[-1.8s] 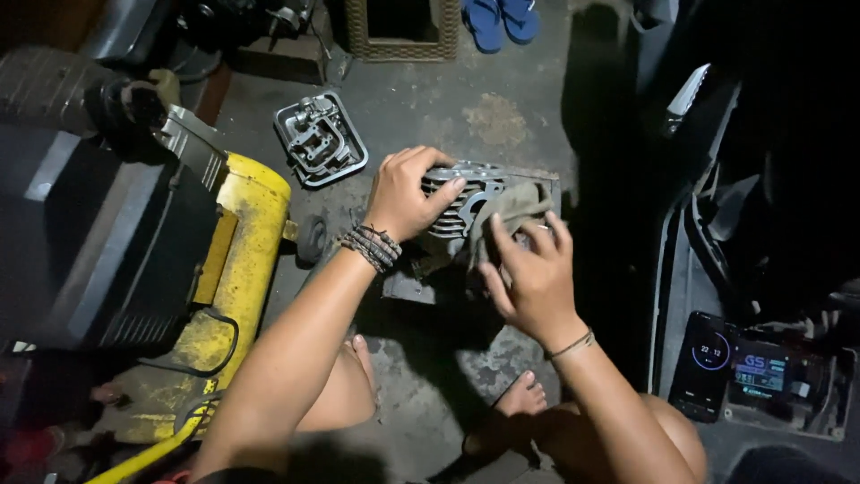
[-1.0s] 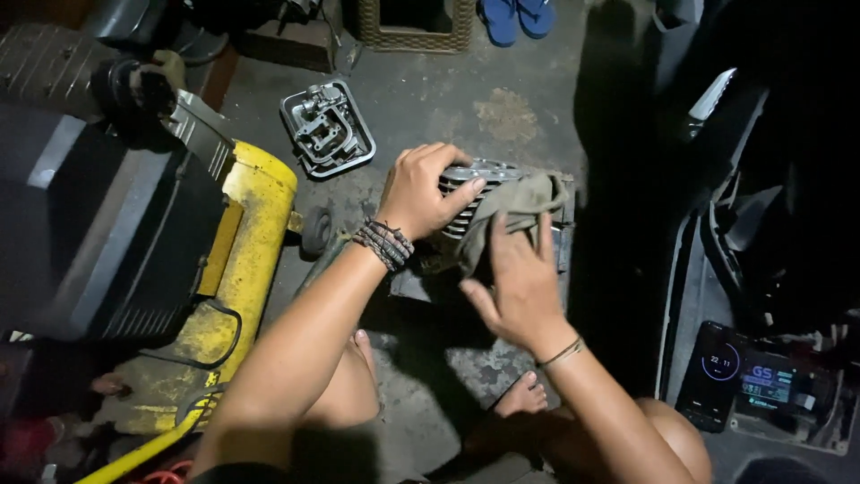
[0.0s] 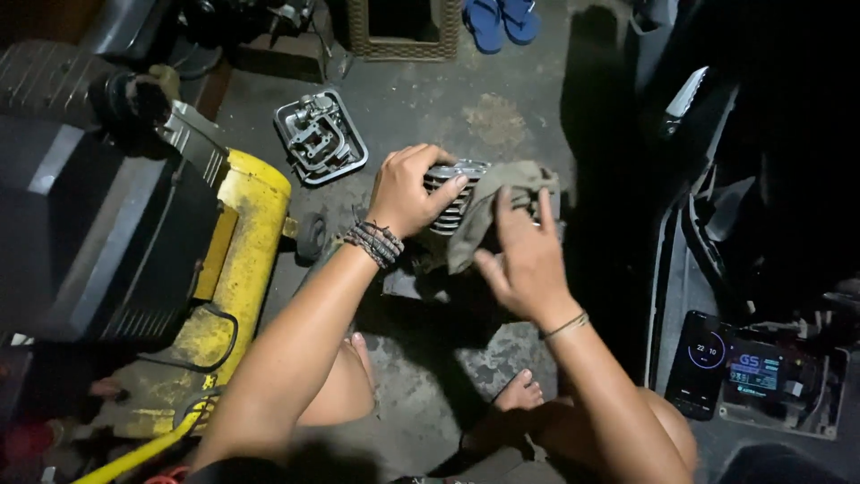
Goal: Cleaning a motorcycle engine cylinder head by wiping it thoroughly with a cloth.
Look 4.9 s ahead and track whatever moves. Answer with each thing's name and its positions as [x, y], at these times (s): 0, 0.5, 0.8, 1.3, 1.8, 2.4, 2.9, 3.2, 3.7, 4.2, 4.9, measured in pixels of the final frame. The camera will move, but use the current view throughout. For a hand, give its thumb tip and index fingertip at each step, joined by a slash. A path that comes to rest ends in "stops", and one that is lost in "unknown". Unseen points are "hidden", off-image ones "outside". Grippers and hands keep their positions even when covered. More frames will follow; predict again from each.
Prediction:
grey-green cloth rag: [504, 196] [521, 193] [510, 206] [503, 217] [502, 215] [506, 210] [511, 210] [509, 209] [506, 212] [508, 210] [513, 204]
right hand: [476, 252]/[502, 191] [494, 247]/[515, 192] [477, 270]/[498, 208] [463, 292]/[478, 232] [454, 299]/[463, 238] [454, 292]/[463, 238] [477, 261]/[481, 229] [477, 253]/[480, 225] [467, 260]/[464, 237] [468, 258]/[464, 235] [478, 248]/[479, 229]

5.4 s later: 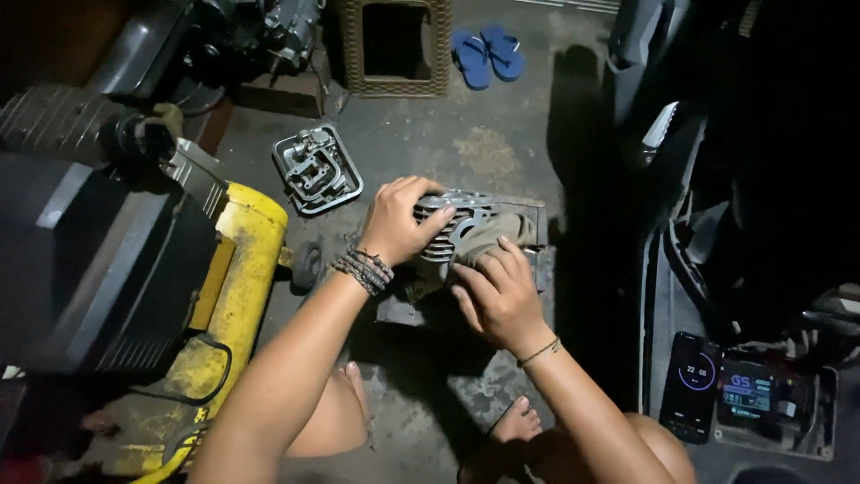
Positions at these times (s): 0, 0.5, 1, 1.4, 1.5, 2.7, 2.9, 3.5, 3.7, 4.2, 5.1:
right hand: [450, 283]/[452, 264] [469, 260]/[468, 244] [463, 266]/[463, 258] [469, 257]/[465, 249] [453, 269]/[449, 259] [458, 271]/[455, 260] [462, 266]/[465, 256] [467, 262]/[468, 256] [457, 260]/[452, 248] [462, 254]/[456, 249] [459, 235]/[461, 238]

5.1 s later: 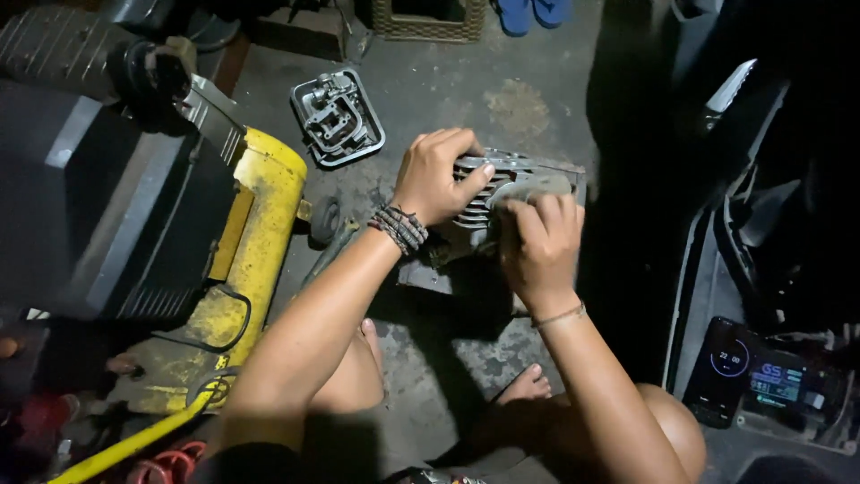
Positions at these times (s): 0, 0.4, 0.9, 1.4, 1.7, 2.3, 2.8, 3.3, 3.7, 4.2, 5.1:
grey-green cloth rag: [531, 190] [536, 201] [535, 191] [534, 191] [531, 191] [531, 187] [535, 193] [532, 193] [529, 193] [539, 232] [541, 207]
right hand: [501, 201]/[503, 204] [500, 217]/[497, 219] [496, 207]/[496, 206] [504, 204]/[498, 204] [497, 201]/[493, 207] [503, 199]/[489, 198] [499, 211]/[494, 212] [498, 207]/[494, 208] [498, 211]/[494, 211] [554, 224]/[550, 219] [505, 228]/[506, 223]

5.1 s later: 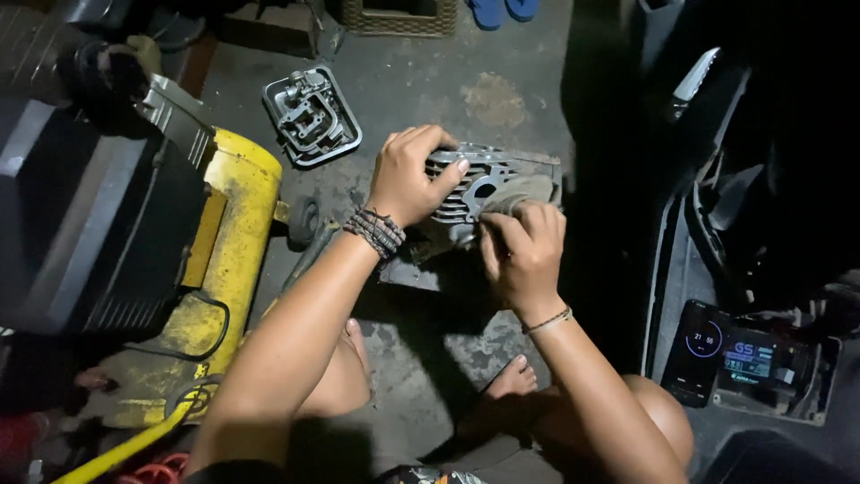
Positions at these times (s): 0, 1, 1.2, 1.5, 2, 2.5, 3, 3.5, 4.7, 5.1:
grey-green cloth rag: [519, 198] [527, 186] [526, 180] [524, 172] [516, 160] [519, 179] [518, 195] [517, 195] [519, 186] [521, 176]
right hand: [484, 220]/[484, 214] [508, 199]/[505, 197] [498, 192]/[495, 191] [494, 182]/[497, 180] [501, 164]/[498, 161] [505, 178]/[511, 175] [505, 190]/[508, 190] [509, 194]/[510, 192] [501, 195]/[503, 194] [505, 184]/[505, 183]

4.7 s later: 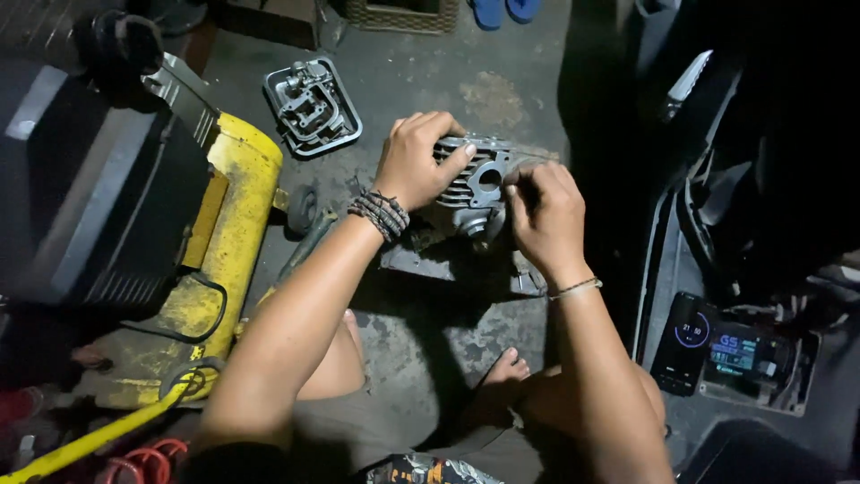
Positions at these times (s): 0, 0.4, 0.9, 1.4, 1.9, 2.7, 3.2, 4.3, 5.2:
grey-green cloth rag: [525, 179] [528, 169] [534, 178] [533, 177] [533, 176] [531, 166] [534, 167] [514, 209] [520, 217]
right hand: [507, 187]/[510, 186] [512, 177]/[512, 175] [517, 181]/[517, 181] [516, 176]/[519, 174] [518, 178]/[523, 175] [508, 173]/[515, 161] [510, 168]/[523, 165] [503, 171]/[526, 166] [508, 195]/[534, 192]

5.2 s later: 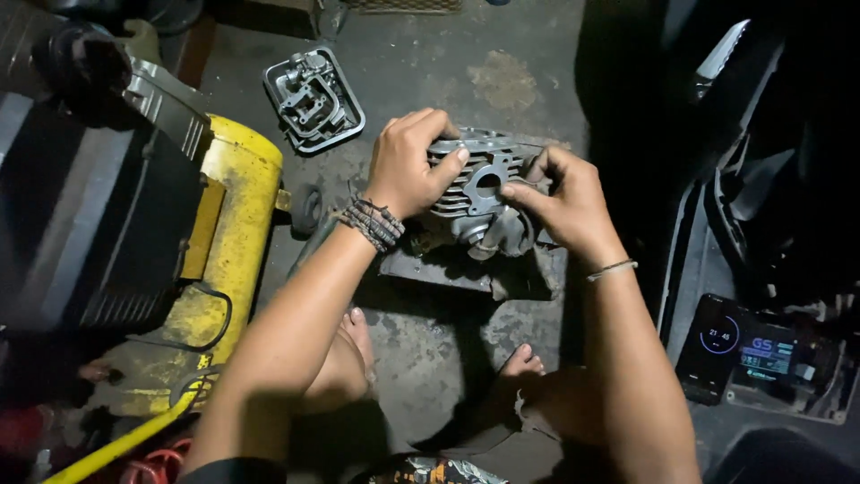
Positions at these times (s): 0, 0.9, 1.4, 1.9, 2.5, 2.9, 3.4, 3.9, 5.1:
grey-green cloth rag: [519, 215] [525, 200] [530, 190] [513, 202] [501, 204] [507, 205] [506, 198] [500, 183] [517, 166]
right hand: [505, 193]/[533, 188] [500, 203]/[520, 199] [503, 205]/[528, 196] [489, 219]/[511, 208] [488, 223]/[502, 215] [486, 218]/[508, 209] [483, 213]/[506, 204] [471, 186]/[500, 187] [487, 167]/[514, 173]

